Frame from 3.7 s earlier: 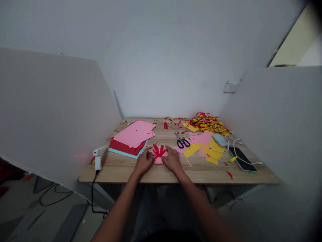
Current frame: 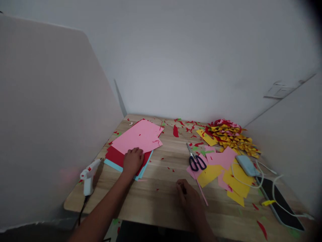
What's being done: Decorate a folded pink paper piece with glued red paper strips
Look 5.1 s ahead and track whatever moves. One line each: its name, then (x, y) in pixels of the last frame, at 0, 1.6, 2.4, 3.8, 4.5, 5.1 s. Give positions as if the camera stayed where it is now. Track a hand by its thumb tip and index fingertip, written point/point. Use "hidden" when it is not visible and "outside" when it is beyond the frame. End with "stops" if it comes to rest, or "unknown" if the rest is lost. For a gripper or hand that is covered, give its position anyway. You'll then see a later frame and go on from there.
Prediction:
small pink paper sheet: (144, 141) (165, 182) (167, 182) (174, 176) stops
left hand: (142, 154)/(141, 152) (153, 175)/(150, 173) (155, 172)/(153, 172) (159, 186)/(164, 183) (176, 208)/(175, 188) (177, 208)/(174, 188)
right hand: (178, 187)/(177, 187) (265, 210)/(265, 206) (198, 207)/(191, 195) (174, 176)/(175, 180) (174, 174)/(177, 181) (173, 172)/(175, 178)

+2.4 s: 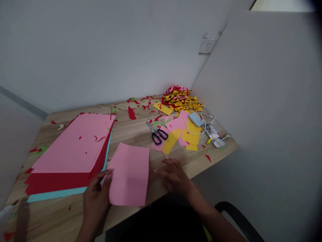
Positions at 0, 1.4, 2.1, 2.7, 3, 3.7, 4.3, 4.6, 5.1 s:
small pink paper sheet: (129, 175) (140, 163) stops
left hand: (111, 174)/(112, 173) (125, 182)/(130, 176) (148, 188)/(143, 172) (149, 188)/(143, 173) (148, 194)/(143, 177) (151, 186)/(147, 172) (151, 189)/(148, 173) (150, 193)/(147, 178) (146, 190)/(142, 176)
right hand: (166, 175)/(157, 171) (140, 162)/(143, 164) (140, 160)/(144, 165) (138, 158)/(142, 163) stops

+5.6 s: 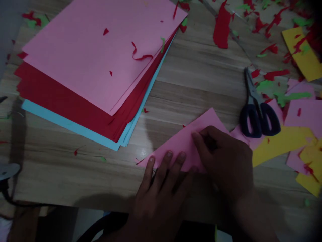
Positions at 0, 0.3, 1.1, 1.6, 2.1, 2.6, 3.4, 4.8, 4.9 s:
small pink paper sheet: (192, 145) (192, 145) (193, 146) (193, 149) (193, 147) (201, 158) hidden hidden hidden
left hand: (188, 195)/(194, 169) (187, 195)/(195, 170) (188, 203)/(191, 174) (149, 182)/(155, 169) (185, 192)/(190, 166) (150, 205)/(149, 181) unknown
right hand: (195, 135)/(201, 146) (195, 134)/(200, 145) (194, 133)/(200, 144) (195, 135)/(201, 145) (195, 148)/(198, 136) (207, 205)/(222, 184) unknown

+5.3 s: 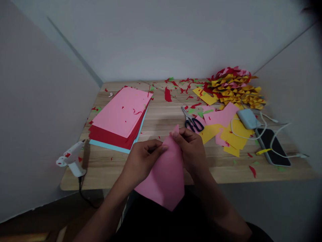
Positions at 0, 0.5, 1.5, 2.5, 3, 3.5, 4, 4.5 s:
small pink paper sheet: (165, 173) (164, 174) (161, 180) (158, 188) (151, 157) (151, 161) stops
white charging cable: (270, 136) (270, 136) (270, 136) (270, 136) (270, 136) (270, 136) (276, 121) (267, 104)
left hand: (168, 147)/(166, 156) (167, 148)/(166, 157) (168, 149)/(169, 156) (170, 151)/(172, 154) (148, 128)/(147, 130) (148, 131)/(148, 132) stops
right hand: (172, 134)/(174, 141) (171, 135)/(178, 143) (168, 139)/(174, 144) (166, 141)/(172, 146) (247, 150)/(243, 150) (267, 138)/(265, 139) (276, 111)/(278, 114) (263, 91)/(266, 91)

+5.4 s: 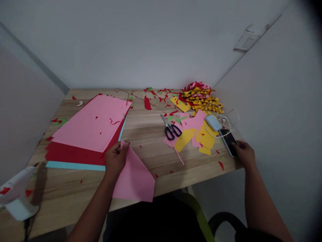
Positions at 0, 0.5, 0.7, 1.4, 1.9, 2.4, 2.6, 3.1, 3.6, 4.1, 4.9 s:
small pink paper sheet: (132, 177) (133, 177) (132, 177) (151, 179) (147, 180) (148, 180) (148, 184) (147, 185) (149, 187) (150, 189) (151, 185)
left hand: (129, 144)/(129, 144) (128, 143)/(129, 143) (128, 144)/(128, 143) (151, 150)/(152, 150) (146, 159)/(142, 152) (149, 157)/(146, 152) (152, 160)/(149, 154) (151, 152)/(150, 157) (152, 151)/(152, 157) (157, 153)/(157, 157) (154, 155)/(150, 164)
right hand: (233, 144)/(236, 143) (237, 148)/(236, 145) (236, 148)/(236, 145) (160, 163)/(157, 158) (153, 160)/(152, 166) (153, 161)/(153, 166) (154, 159)/(152, 163) (150, 159)/(152, 167) (153, 158)/(155, 166) (154, 159)/(155, 168) (156, 151)/(157, 159)

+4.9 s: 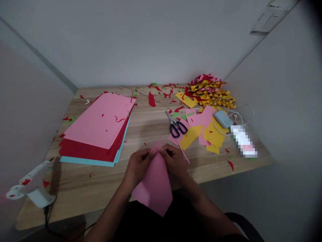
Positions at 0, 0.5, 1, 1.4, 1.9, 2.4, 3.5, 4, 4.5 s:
small pink paper sheet: (154, 183) (154, 177) (150, 161) (157, 163) (159, 171) (154, 170) (157, 170) (154, 156) (147, 149)
left hand: (157, 153)/(154, 162) (151, 145)/(149, 152) (126, 138)/(128, 146) (139, 147)/(133, 138) (137, 169)/(138, 165) (129, 167)/(130, 162) (157, 135)/(156, 134) (152, 130)/(149, 132) (134, 120)/(135, 123)
right hand: (160, 149)/(161, 157) (158, 157)/(159, 163) (179, 152)/(180, 159) (161, 173)/(157, 164) (163, 188)/(154, 185) (171, 184)/(166, 179) (155, 145)/(159, 149) (150, 133)/(155, 137) (152, 138)/(156, 141)

